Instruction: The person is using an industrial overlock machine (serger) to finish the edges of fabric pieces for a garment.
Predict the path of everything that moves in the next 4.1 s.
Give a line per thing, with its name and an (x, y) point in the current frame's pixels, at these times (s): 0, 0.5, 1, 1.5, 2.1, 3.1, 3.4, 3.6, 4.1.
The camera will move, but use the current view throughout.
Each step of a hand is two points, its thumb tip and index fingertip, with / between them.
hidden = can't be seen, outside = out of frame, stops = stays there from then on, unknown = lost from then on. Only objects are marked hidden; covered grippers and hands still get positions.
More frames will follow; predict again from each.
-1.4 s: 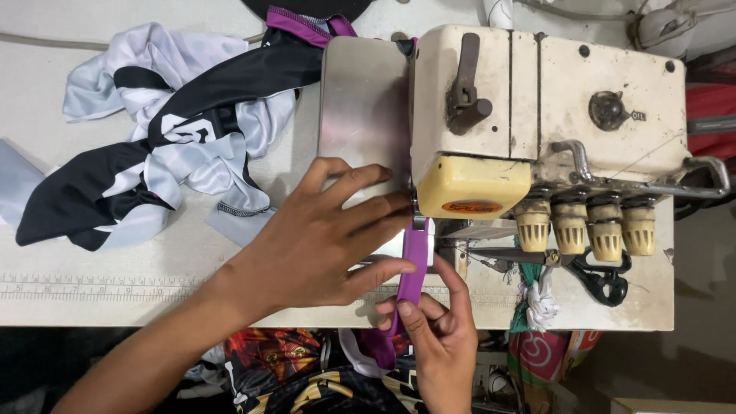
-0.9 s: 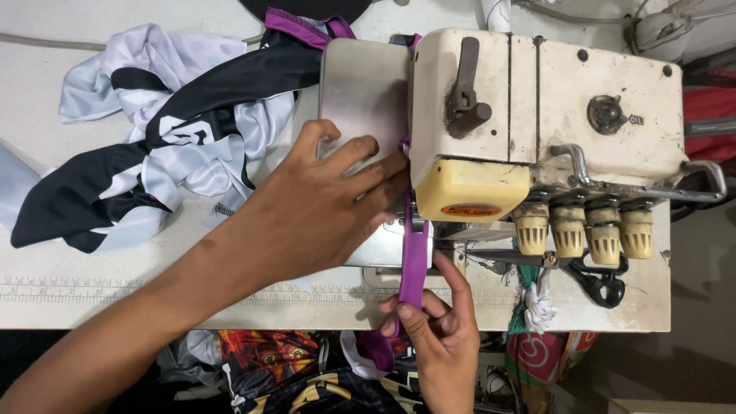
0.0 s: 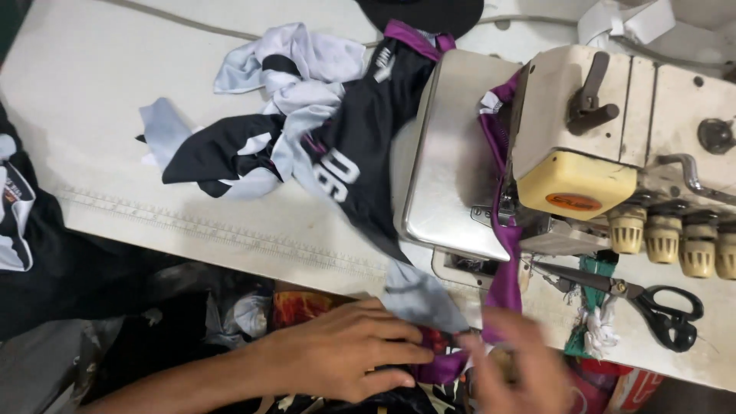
purple fabric binding strip: (504, 282) (516, 269) (516, 269) (516, 269) (516, 269) (528, 272) (499, 275) (519, 275) (507, 289)
black jersey garment piece with purple trim: (362, 155) (351, 209) (370, 248) (405, 335) (410, 332) (422, 304) (424, 305) (425, 315) (428, 312)
left hand: (405, 365)/(410, 352) (342, 330)/(347, 298) (379, 364)/(403, 341) (484, 323)/(463, 321) (468, 300)/(455, 291) (468, 252)/(493, 242) (460, 266)/(490, 259) (481, 265)/(519, 254) (511, 257)/(519, 252)
right hand: (475, 330)/(490, 303) (463, 299)/(461, 283) (503, 321)/(517, 296) (466, 336)/(477, 299) (477, 335)/(462, 328) (544, 297)/(550, 274) (505, 298)/(488, 277) (506, 312)/(508, 303) (511, 284)/(516, 273)

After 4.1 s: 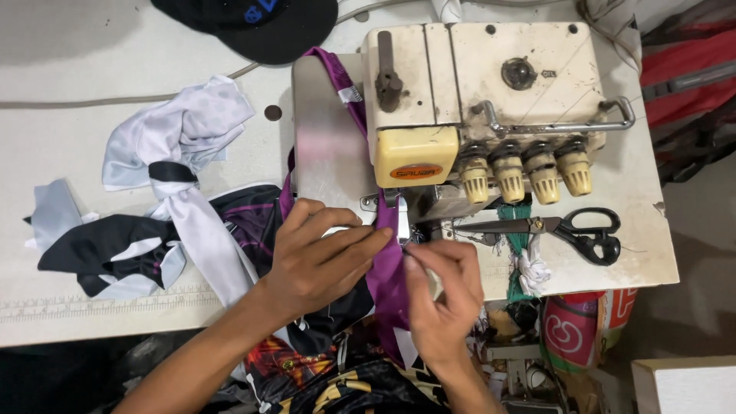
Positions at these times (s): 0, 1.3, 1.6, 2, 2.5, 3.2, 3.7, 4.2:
purple fabric binding strip: (389, 270) (388, 258) (386, 261) (388, 267) (389, 276) (394, 262) (369, 280) (385, 283)
black jersey garment piece with purple trim: (322, 316) (330, 311) (326, 311) (321, 312) (316, 313) (259, 231) (277, 256) (292, 276)
left hand: (386, 239)/(386, 232) (390, 233)/(395, 227) (390, 236)/(393, 229) (394, 242)/(396, 237) (390, 251)/(395, 242) (385, 285)/(381, 263) (359, 306)/(361, 317) (380, 343)/(393, 344)
right hand: (409, 261)/(409, 249) (411, 232)/(412, 211) (403, 229)/(401, 221) (411, 234)/(406, 216) (396, 266)/(391, 259) (395, 270)/(391, 255) (395, 290)/(387, 280) (395, 309)/(387, 305)

